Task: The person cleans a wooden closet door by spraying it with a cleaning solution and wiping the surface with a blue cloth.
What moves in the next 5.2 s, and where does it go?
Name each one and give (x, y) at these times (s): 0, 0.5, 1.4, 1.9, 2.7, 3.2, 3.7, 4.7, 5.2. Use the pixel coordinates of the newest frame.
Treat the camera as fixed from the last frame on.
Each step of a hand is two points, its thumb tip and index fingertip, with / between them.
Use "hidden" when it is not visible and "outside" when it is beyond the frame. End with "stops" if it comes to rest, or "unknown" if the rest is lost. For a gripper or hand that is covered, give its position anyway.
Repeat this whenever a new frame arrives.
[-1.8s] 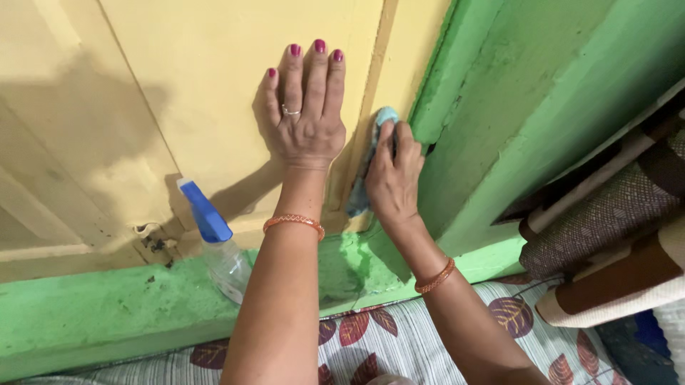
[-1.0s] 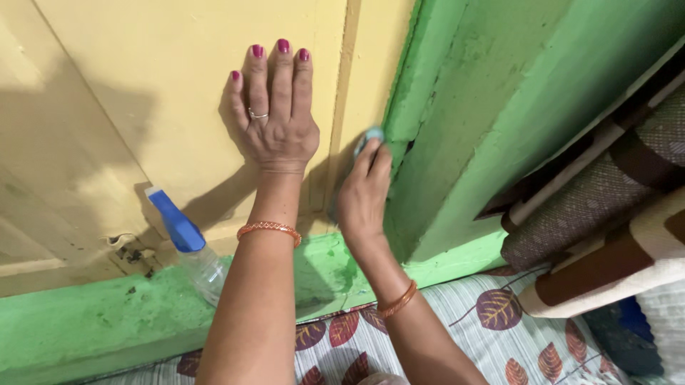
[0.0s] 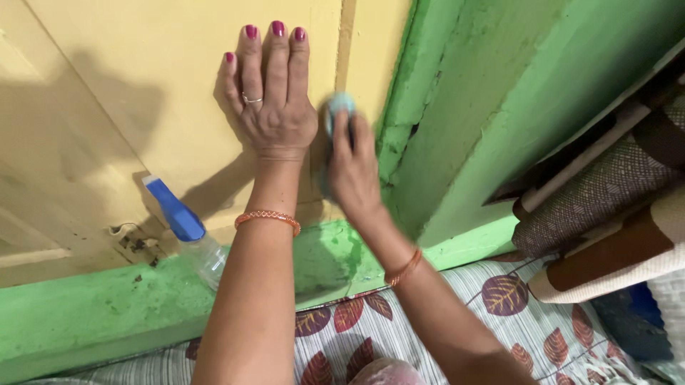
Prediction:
blue patterned cloth: (336, 128) (315, 198) (312, 204) (341, 203) (351, 167) (357, 150) (335, 227) (303, 228) (327, 247)
left hand: (285, 70)/(296, 30) (279, 74)/(294, 29) (278, 78)/(292, 35) (282, 78)/(291, 42) (285, 79)/(298, 41) (283, 76)/(292, 42) (283, 71)/(290, 33) (286, 72)/(288, 43) (312, 135)/(321, 100)
right hand: (342, 152)/(344, 115) (320, 203)/(320, 185) (320, 201)/(322, 185) (352, 197)/(357, 178) (351, 175)/(361, 157) (362, 167)/(378, 133) (345, 228)/(360, 206) (285, 251)/(288, 232) (323, 229)/(320, 203)

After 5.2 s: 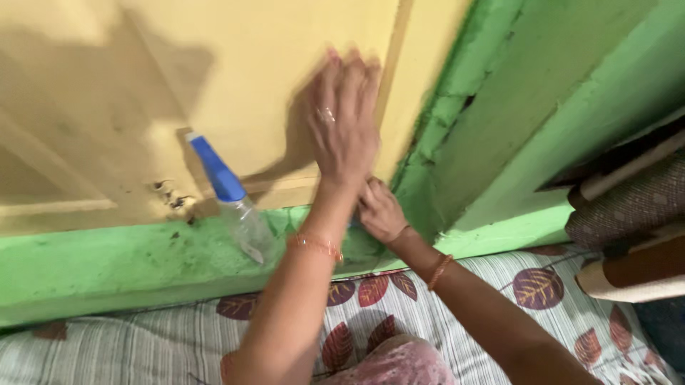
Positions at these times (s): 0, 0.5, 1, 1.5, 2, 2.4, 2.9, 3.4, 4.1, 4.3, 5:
clear spray bottle with blue nozzle: (236, 207) (236, 206) (159, 214) (176, 202) (168, 205) (178, 203) (170, 198) (170, 200) (180, 194) stops
blue patterned cloth: (355, 219) (323, 187) (277, 190) (282, 193) (335, 180) (266, 196) (339, 177) (259, 190) (263, 186) (291, 185) (267, 186)
left hand: (358, 100)/(372, 61) (269, 231)/(207, 214) (213, 232)/(140, 227) (220, 232)/(150, 230) (219, 230)/(153, 228) (223, 231)/(154, 232) (216, 227)/(150, 228) (222, 228)/(155, 230) (225, 224)/(157, 227) stops
right hand: (353, 201)/(352, 174) (303, 212)/(288, 194) (282, 212)/(250, 200) (278, 225)/(243, 217) (330, 200)/(303, 192) (243, 234)/(215, 213) (329, 193)/(302, 190) (245, 214)/(213, 201) (238, 221)/(203, 196) (283, 208)/(257, 192) (262, 214)/(228, 193)

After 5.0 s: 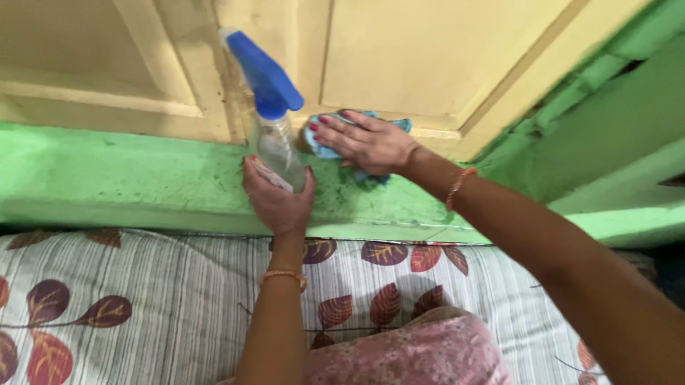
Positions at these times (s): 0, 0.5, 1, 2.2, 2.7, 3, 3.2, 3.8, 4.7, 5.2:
clear spray bottle with blue nozzle: (274, 127) (275, 126) (268, 132) (269, 127) (261, 134) (253, 136) (252, 140) (264, 136) (268, 142) (255, 145)
blue patterned cloth: (359, 135) (376, 127) (418, 139) (331, 105) (427, 113) (377, 64) (330, 17) (482, 69) (333, 147) outside
left hand: (306, 169)/(243, 158) (304, 166)/(242, 156) (305, 169)/(242, 158) (304, 165)/(240, 158) (301, 165)/(234, 159) (296, 166)/(230, 163) (296, 168)/(229, 164) (300, 169)/(235, 161) (305, 157)/(224, 139) (281, 142)/(252, 111)
right hand: (345, 164)/(320, 135) (369, 137)/(349, 117) (422, 153)/(413, 125) (320, 124)/(303, 82) (434, 108)/(431, 77) unknown

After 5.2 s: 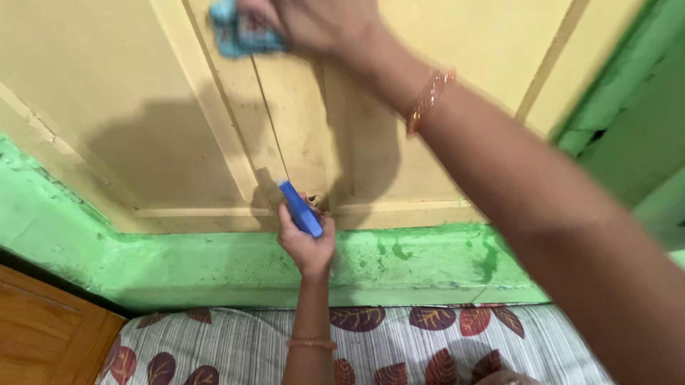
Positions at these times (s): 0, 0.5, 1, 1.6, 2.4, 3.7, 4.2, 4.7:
clear spray bottle with blue nozzle: (306, 219) (299, 218) (312, 210) (304, 195) (311, 205) (289, 224) (229, 151) (173, 106)
blue patterned cloth: (246, 30) (298, 157) (299, 124) (299, 66) outside (384, 177) outside outside
left hand: (325, 214)/(302, 195) (320, 213)/(299, 196) (328, 209)/(304, 188) (323, 197)/(294, 181) (330, 204)/(297, 184) (302, 197)/(283, 181) (246, 116)/(224, 85) (191, 86)/(178, 55)
right hand: (242, 12)/(261, 12) (310, 188)/(279, 169) unknown

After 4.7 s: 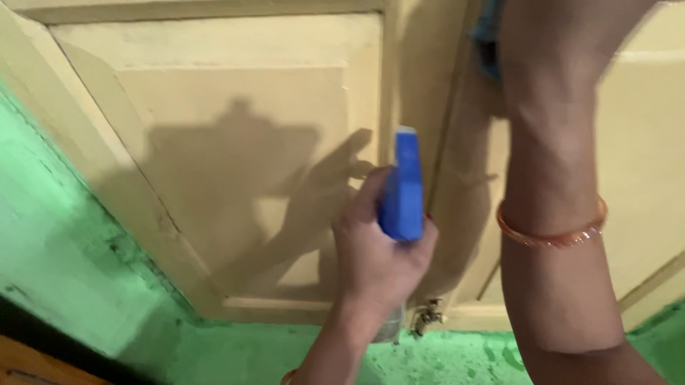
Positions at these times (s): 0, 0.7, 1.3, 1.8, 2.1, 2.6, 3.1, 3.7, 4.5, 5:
clear spray bottle with blue nozzle: (398, 235) (371, 236) (307, 209) (174, 245) (147, 270) hidden outside outside outside outside
blue patterned cloth: (489, 37) outside outside outside outside outside outside hidden hidden hidden
left hand: (423, 215)/(411, 179) (403, 229)/(399, 185) (380, 209)/(374, 162) (236, 122)/(195, 83) (162, 55)/(143, 41) unknown

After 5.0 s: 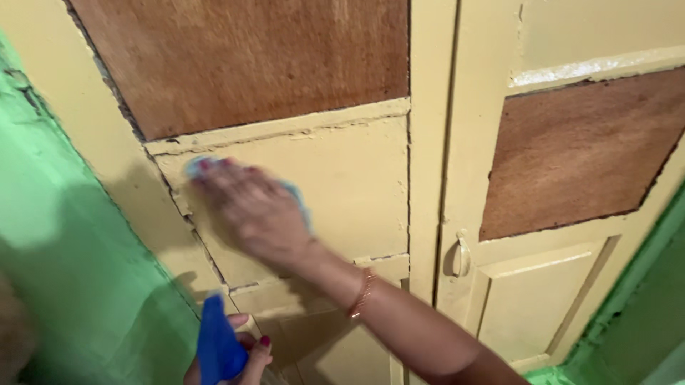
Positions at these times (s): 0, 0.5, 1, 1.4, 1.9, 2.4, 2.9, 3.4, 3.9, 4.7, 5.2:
clear spray bottle with blue nozzle: (223, 353) (300, 349) (321, 350) (303, 351) (314, 371) (294, 367) (387, 346) (309, 340) (304, 316) (329, 311) (349, 304)
blue patterned cloth: (252, 187) (388, 163) (359, 117) (316, 241) (320, 317) (266, 323) (316, 339) outside outside (255, 271) (277, 244)
left hand: (265, 339)/(237, 315) (329, 335)/(312, 314) (346, 336)/(331, 312) (318, 338)/(280, 286) (325, 353)/(310, 312) (325, 352)/(280, 325) (323, 350)/(313, 320) outside outside/(180, 372) (294, 255)/(284, 232) (299, 223)/(290, 210)
right hand: (233, 206)/(207, 171) (390, 202)/(383, 176) (369, 152)/(361, 121) (326, 264)/(311, 236) (341, 287)/(341, 277) outside/(287, 313) (362, 352)/(355, 294) (268, 329)/(266, 314) (273, 294)/(270, 275) (304, 282)/(304, 260) (327, 273)/(325, 252)

